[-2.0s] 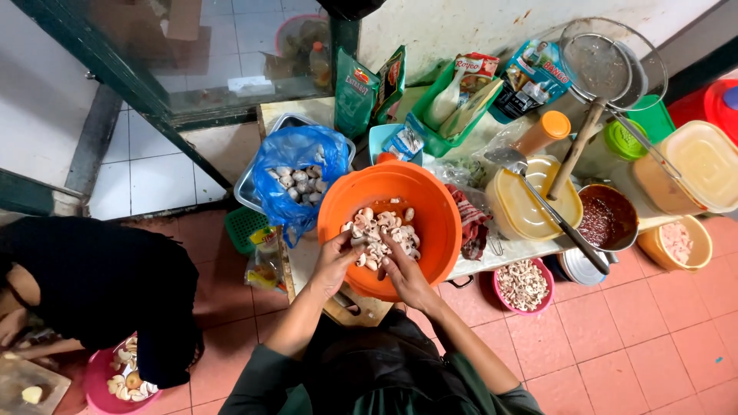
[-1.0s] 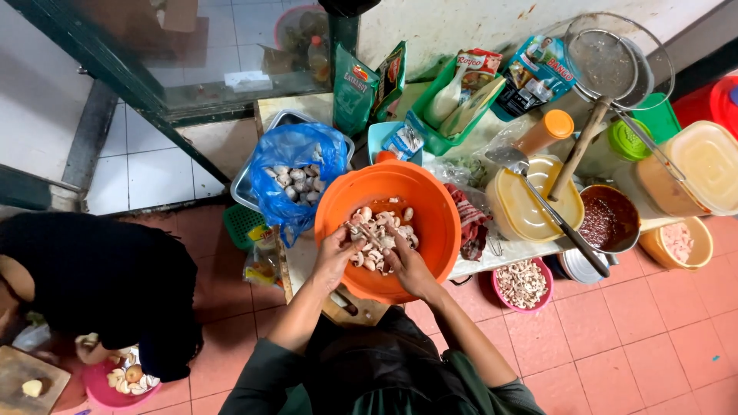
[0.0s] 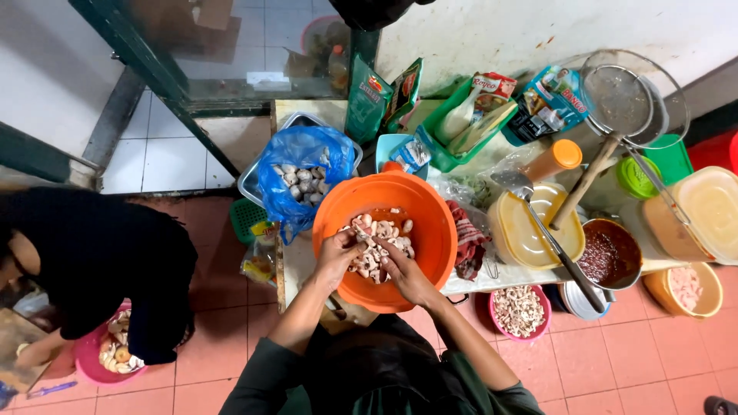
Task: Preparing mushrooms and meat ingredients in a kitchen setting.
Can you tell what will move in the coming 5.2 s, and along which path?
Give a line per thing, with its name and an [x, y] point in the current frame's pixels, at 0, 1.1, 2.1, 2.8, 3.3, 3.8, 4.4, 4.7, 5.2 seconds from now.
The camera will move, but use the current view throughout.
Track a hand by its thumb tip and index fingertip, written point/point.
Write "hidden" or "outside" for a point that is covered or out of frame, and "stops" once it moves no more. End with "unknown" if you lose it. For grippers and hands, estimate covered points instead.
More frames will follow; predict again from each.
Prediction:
small kitchen knife: [367, 235] [386, 245] [379, 238] [387, 236] [384, 236] [387, 238] [385, 233] [384, 230] [381, 225]
white mushroom: hidden [302, 171] [370, 244] [367, 235] [370, 239] hidden hidden hidden hidden
couple of white mushrooms: hidden hidden hidden hidden hidden hidden hidden [281, 180] [356, 233]
left hand: [368, 244]/[364, 234] [303, 177]/[301, 168] [374, 246]/[371, 235] [370, 239]/[364, 231] [378, 244]/[368, 229] [313, 190]/[313, 189] [315, 197]/[311, 185] [299, 181]/[288, 172] [376, 239]/[362, 222]
right hand: [383, 258]/[373, 239] [398, 256]/[390, 251] [390, 245]/[380, 226] [392, 248]/[384, 230] [390, 243]/[386, 229] [395, 246]/[389, 233] [401, 232]/[396, 221] [402, 231]/[397, 220] [394, 241]/[382, 216]

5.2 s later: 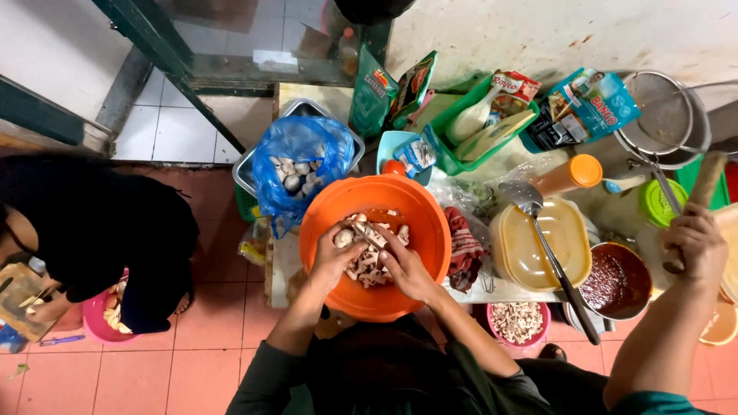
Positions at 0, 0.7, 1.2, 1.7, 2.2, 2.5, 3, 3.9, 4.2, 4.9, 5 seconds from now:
small kitchen knife: [372, 235] [373, 242] [384, 240] [367, 240] [374, 245] [376, 246] [374, 247] [365, 247] [384, 247] [392, 247] [393, 238]
couple of white mushrooms: [348, 236] [352, 241] [354, 244] [352, 244] [361, 242] [368, 247] [369, 247] [357, 245] [355, 234] hidden hidden
left hand: [368, 245]/[356, 226] [371, 243]/[361, 237] [371, 245]/[362, 239] [372, 245]/[364, 244] [374, 254]/[366, 230] [377, 258]/[371, 234] [380, 258]/[374, 237] [372, 248]/[366, 226] [365, 240]/[352, 219] [312, 184]/[304, 171] [308, 182]/[297, 164]
right hand: [383, 254]/[375, 225] [386, 259]/[378, 234] [390, 252]/[382, 237] [380, 257]/[372, 240] [384, 261]/[375, 237] [386, 254]/[375, 236] [385, 255]/[375, 239] [380, 263]/[369, 243] [393, 258]/[384, 242] [401, 254]/[393, 246] [399, 251]/[391, 243]

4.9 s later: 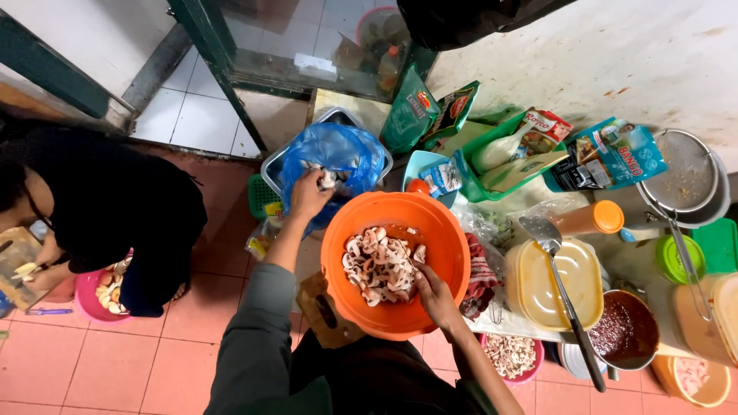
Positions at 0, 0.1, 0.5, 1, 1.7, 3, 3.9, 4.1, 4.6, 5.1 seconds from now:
small kitchen knife: [408, 266] [411, 257] [383, 259] [399, 255] [389, 260] [388, 245] [399, 257] [394, 250] stops
white mushroom: [326, 179] [324, 178] [373, 257] [380, 251] [377, 254] hidden hidden hidden hidden hidden
white mushroom: hidden hidden hidden hidden hidden [312, 186] [388, 255] stops
left hand: [333, 191]/[326, 178] [331, 190]/[323, 171] [382, 269]/[377, 249] [386, 262]/[380, 248] [389, 261]/[383, 249] [307, 190]/[313, 176] [393, 269]/[392, 253] [392, 261]/[389, 245] [395, 263]/[390, 248] [397, 268]/[392, 250]
right hand: [418, 274]/[409, 265] [416, 272]/[407, 261] [396, 279]/[389, 255] [407, 272]/[398, 253] [401, 281]/[390, 257] [399, 261]/[397, 244] [407, 269]/[401, 248] [410, 273]/[403, 250] [405, 269]/[400, 252] [402, 269]/[397, 251]

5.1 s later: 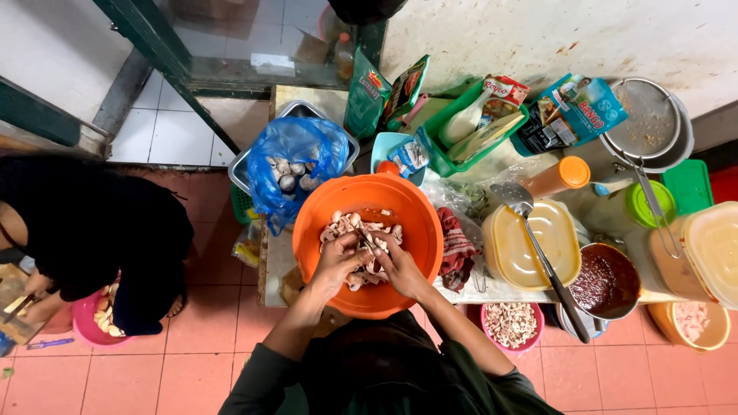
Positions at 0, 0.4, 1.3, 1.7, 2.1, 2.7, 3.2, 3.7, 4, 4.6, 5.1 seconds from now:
couple of white mushrooms: hidden hidden hidden hidden hidden [335, 225] [346, 238] [347, 243] [346, 245] [343, 244] [342, 239]
left hand: [375, 252]/[368, 235] [370, 253]/[365, 231] [328, 149]/[314, 139] [329, 167]/[322, 159] [324, 165]/[320, 159] [337, 221]/[333, 198] [356, 239]/[346, 221] [365, 247]/[355, 235] [368, 252]/[360, 239] [363, 247]/[353, 238] [360, 242]/[353, 234]

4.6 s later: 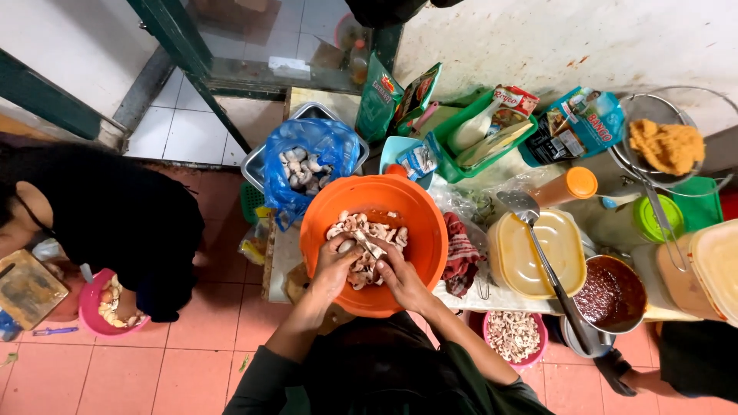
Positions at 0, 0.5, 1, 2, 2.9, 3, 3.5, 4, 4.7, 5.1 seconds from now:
small kitchen knife: [368, 246] [366, 241] [387, 240] [368, 242] [366, 243] [363, 242] [391, 234] [387, 226] [378, 245] [376, 249]
white mushroom: hidden hidden hidden hidden hidden hidden [307, 177] [318, 169] [372, 251] [371, 252]
left hand: [369, 248]/[359, 239] [366, 244]/[359, 236] [366, 243]/[357, 220] [373, 250]/[368, 229] [367, 243]/[360, 220] [372, 243]/[365, 230] [313, 188]/[312, 170] [314, 170]/[313, 158] [377, 262]/[372, 242] [377, 258]/[373, 242]
right hand: [379, 261]/[370, 238] [379, 258]/[369, 237] [390, 251]/[385, 234] [377, 254]/[367, 233] [379, 254]/[370, 233] [376, 255]/[364, 235] [401, 251]/[394, 238] [396, 245]/[388, 234] [388, 258]/[380, 238] [388, 262]/[380, 242]

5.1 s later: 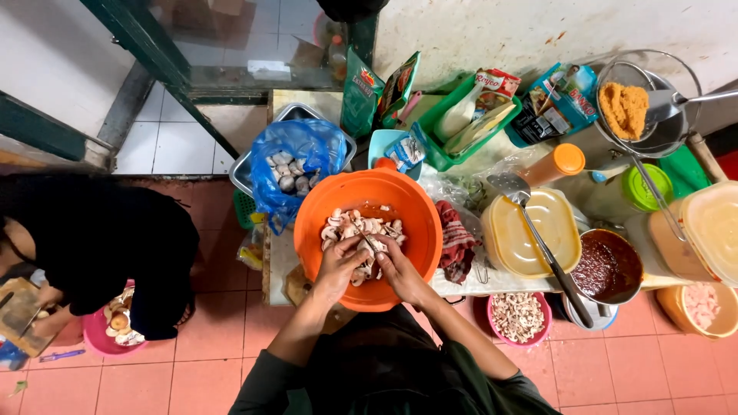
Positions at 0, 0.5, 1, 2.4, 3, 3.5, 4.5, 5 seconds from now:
small kitchen knife: [367, 241] [361, 242] [382, 234] [368, 237] [359, 240] [358, 243] [373, 235] [373, 230]
white mushroom: hidden hidden [300, 183] [360, 240] [354, 242] [348, 239] hidden hidden
left hand: [369, 251]/[364, 236] [368, 248]/[364, 232] [307, 189]/[302, 177] [365, 248]/[362, 232] [362, 246]/[359, 236] [356, 245]/[351, 235] [306, 188]/[305, 186] [316, 201]/[301, 183]

